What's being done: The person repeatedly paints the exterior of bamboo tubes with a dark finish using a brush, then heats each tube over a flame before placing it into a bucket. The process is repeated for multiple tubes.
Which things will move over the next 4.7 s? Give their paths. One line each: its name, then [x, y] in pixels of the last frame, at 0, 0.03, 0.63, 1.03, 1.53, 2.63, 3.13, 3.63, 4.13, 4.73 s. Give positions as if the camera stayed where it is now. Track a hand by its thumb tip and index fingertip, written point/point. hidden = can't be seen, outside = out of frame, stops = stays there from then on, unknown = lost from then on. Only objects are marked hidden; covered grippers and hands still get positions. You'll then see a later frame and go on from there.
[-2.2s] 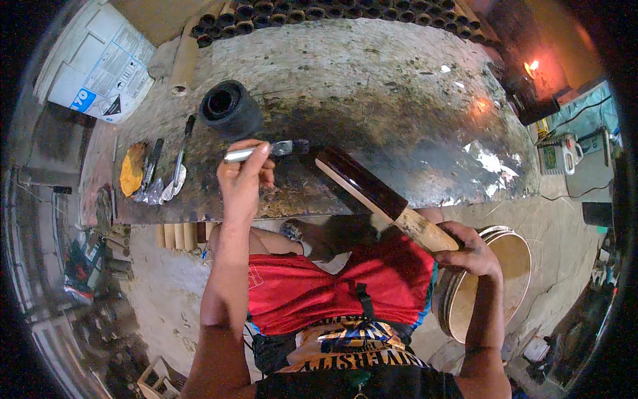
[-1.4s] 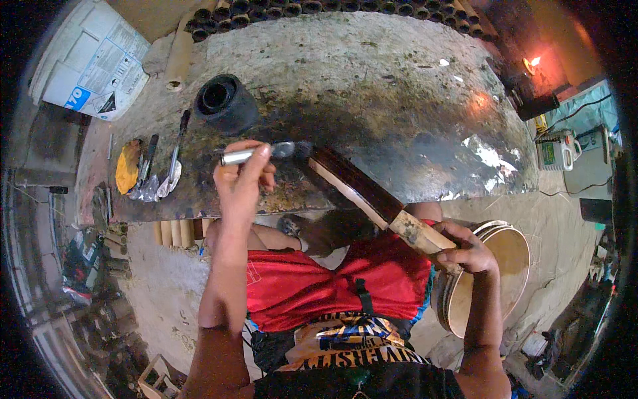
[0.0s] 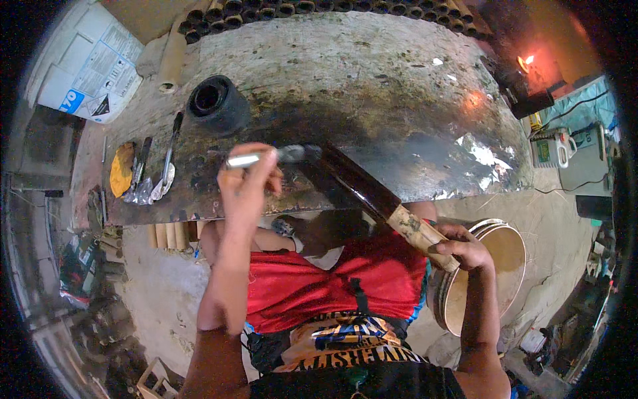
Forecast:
silver-handled paintbrush: [273, 157] [280, 165] [256, 144] [323, 205] [340, 216] [257, 164] [280, 160] [336, 194] [249, 162] [259, 179]
tapered wooden holding stick: [421, 235] [422, 235] [422, 238] [421, 246] [424, 242] [419, 249] [424, 245] [426, 241] [442, 233] [503, 171]
bamboo tube: [359, 183] [360, 182] [358, 182] [350, 188] [356, 183] [354, 187] [361, 181] [365, 175] [396, 146] [521, 69]
left hand: [275, 155]/[272, 151] [289, 165]/[285, 160] [257, 142]/[255, 141] [325, 205]/[320, 197] [340, 211]/[334, 203] [263, 162]/[258, 160] [285, 160]/[281, 156] [340, 196]/[337, 189] [257, 161]/[249, 151] [267, 178]/[262, 166]
right hand: [441, 250]/[429, 236] [441, 249]/[429, 236] [439, 256]/[424, 240] [440, 254]/[423, 251] [441, 253]/[424, 237] [426, 262]/[419, 243] [433, 253]/[423, 234] [435, 244]/[423, 233] [452, 248]/[431, 230] [498, 197]/[489, 168]

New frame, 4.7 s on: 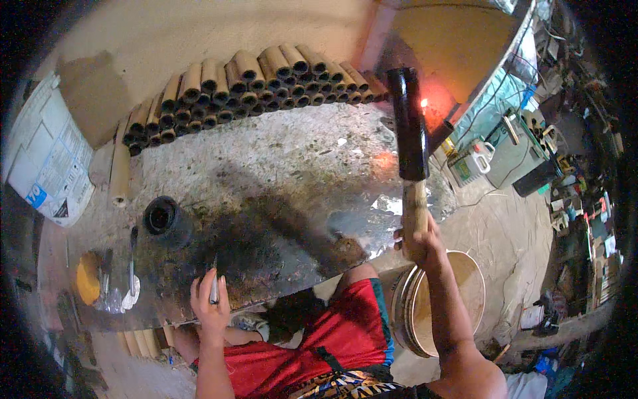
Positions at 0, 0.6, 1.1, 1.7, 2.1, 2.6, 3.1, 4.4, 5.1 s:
silver-handled paintbrush: [214, 283] [213, 282] [213, 284] [213, 282] [214, 282] [214, 281] [213, 280] [211, 281] [197, 281]
tapered wooden holding stick: [415, 214] [432, 191] [434, 159] [414, 151] [403, 156] [394, 164] [385, 190] [376, 224] [466, 311]
bamboo tube: [408, 123] [444, 124] [434, 112] [410, 95] [392, 103] [383, 106] [387, 122] [353, 163] [458, 261]
left hand: [220, 282]/[214, 272] [219, 281]/[212, 272] [219, 281]/[212, 272] [218, 280]/[212, 272] [219, 280]/[213, 271] [219, 280]/[213, 272] [219, 280]/[213, 272] [217, 280]/[209, 272] [204, 275]/[197, 266]
right hand: [416, 238]/[403, 217] [422, 195]/[429, 190] [428, 160]/[432, 161] [402, 166]/[413, 158] [393, 173]/[409, 167] [383, 177]/[397, 163] [390, 182]/[372, 182] [363, 236]/[373, 221] [455, 309]/[463, 295]

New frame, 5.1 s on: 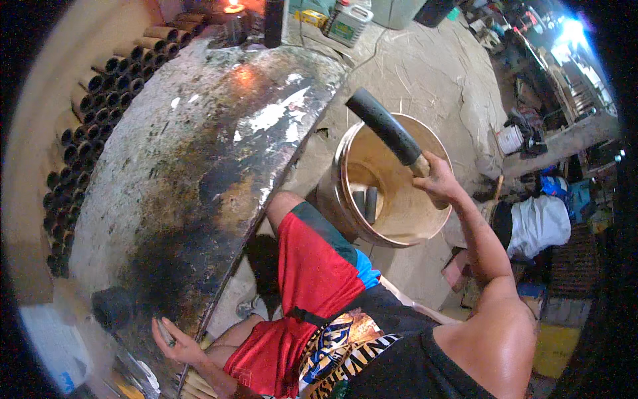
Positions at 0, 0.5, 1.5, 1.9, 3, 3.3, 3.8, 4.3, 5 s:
silver-handled paintbrush: [163, 330] [161, 336] [174, 325] [176, 319] [178, 319] [177, 319] [100, 292] [83, 232] [88, 318]
tapered wooden holding stick: [429, 178] [414, 196] [388, 124] [147, 159] [81, 140] [118, 150] [215, 200] [243, 243] [262, 231]
bamboo tube: [384, 127] [381, 180] hidden hidden hidden hidden hidden hidden hidden
bamboo tube: [64, 129] [64, 129] [64, 129] [64, 129] [56, 122] [70, 77] [125, 155] [151, 242] [180, 257]
left hand: [163, 321]/[154, 318] [158, 325]/[150, 323] [176, 318]/[164, 317] [178, 312]/[164, 314] [180, 311]/[164, 313] [181, 311]/[167, 314] [107, 286]/[93, 282] [84, 219]/[84, 216] [90, 312]/[81, 306]
right hand: [413, 182]/[415, 161] [403, 191]/[415, 196] [389, 158]/[384, 149] [169, 172]/[162, 150] [90, 157]/[95, 144] [132, 187]/[133, 164] [239, 238]/[226, 209] [276, 266]/[250, 238] [291, 244]/[262, 217]

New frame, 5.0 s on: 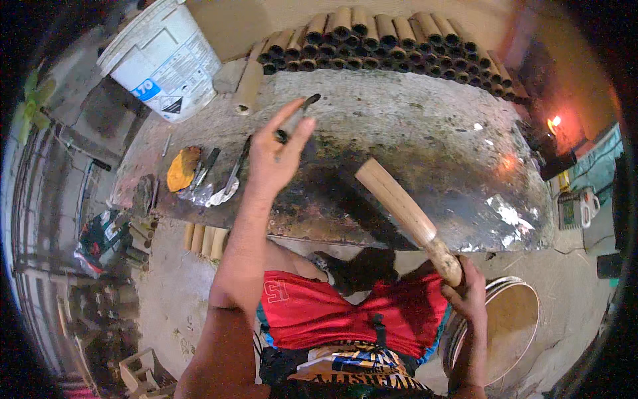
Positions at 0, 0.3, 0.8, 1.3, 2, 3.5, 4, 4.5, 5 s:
silver-handled paintbrush: [296, 118] [256, 121] [282, 150] [274, 142] [249, 147] [382, 235] [308, 191] [343, 211] [384, 241]
bamboo tube: [396, 201] [387, 216] [379, 216] [379, 214] [378, 216] [380, 223] [381, 224] [383, 222] [385, 218]
left hand: [312, 122]/[301, 106] [272, 119]/[262, 119] [290, 150]/[286, 137] [280, 141]/[274, 136] [252, 141]/[249, 139] [381, 228]/[378, 226] [308, 186]/[307, 185] [342, 208]/[339, 204] [382, 236]/[380, 230]
right hand: [443, 287]/[455, 256] [449, 291]/[456, 258] [446, 287]/[454, 256] [448, 283]/[457, 251] [450, 283]/[456, 249] [450, 303]/[454, 269] [451, 300]/[452, 270] stops

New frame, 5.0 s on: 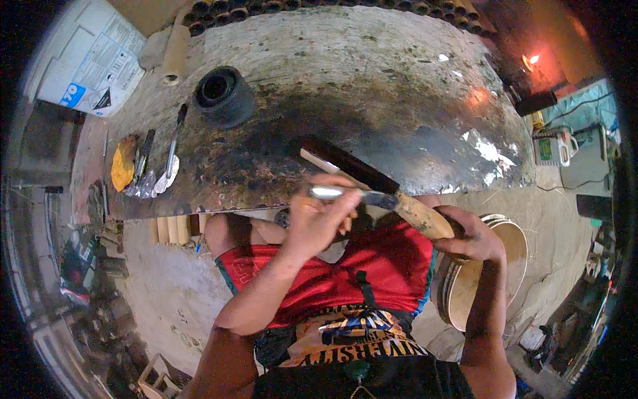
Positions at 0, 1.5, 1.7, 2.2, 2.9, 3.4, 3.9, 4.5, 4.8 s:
silver-handled paintbrush: [352, 196] [346, 210] [314, 183] [336, 197] [318, 175] [273, 137] [326, 169] [364, 194] [273, 129]
tapered wooden holding stick: [425, 216] [430, 244] [428, 241] [431, 240] [432, 237] stops
bamboo tube: [349, 168] [349, 187] [350, 186] [354, 179] [356, 178] [357, 175] [361, 171] stops
left hand: [348, 191]/[345, 183] [340, 200]/[335, 193] [316, 182]/[311, 178] [334, 194]/[328, 187] [319, 172]/[313, 169] [271, 129]/[268, 132] [329, 168]/[323, 163] [363, 189]/[357, 184] [271, 119]/[268, 121]
right hand: [440, 248]/[434, 216] [444, 259]/[432, 240] [440, 258]/[427, 241] [447, 252]/[433, 238] [442, 250]/[433, 227] stops

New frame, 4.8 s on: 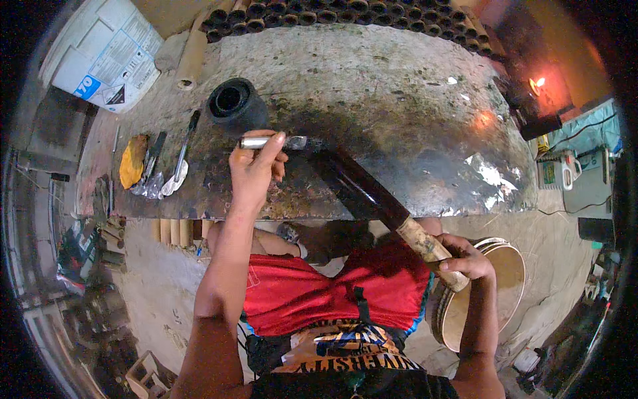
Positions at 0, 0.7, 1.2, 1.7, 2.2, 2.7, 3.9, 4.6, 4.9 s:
silver-handled paintbrush: [282, 144] [283, 154] [282, 158] [373, 217] [301, 180] [278, 157] [309, 150] [282, 189] [282, 190]
tapered wooden holding stick: [432, 253] [419, 250] [406, 246] [430, 258] [422, 273] [428, 269] [437, 260] [538, 169] [538, 148]
bamboo tube: [366, 189] [356, 197] [351, 195] [372, 188] [361, 207] [365, 199] [380, 190] [552, 108] [549, 96]
left hand: [281, 134]/[278, 136] [283, 149]/[279, 149] [286, 149]/[281, 151] [378, 218]/[372, 210] [305, 178]/[300, 175] [280, 151]/[276, 150] [310, 148]/[306, 145] [290, 189]/[286, 175] [290, 189]/[285, 176]
right hand: [441, 268]/[431, 246] [430, 282]/[429, 244] [418, 278]/[422, 242] [432, 270]/[424, 255] [432, 290]/[416, 269] [435, 269]/[423, 257] [444, 264]/[428, 259] [534, 164]/[532, 163] [535, 139]/[532, 144]

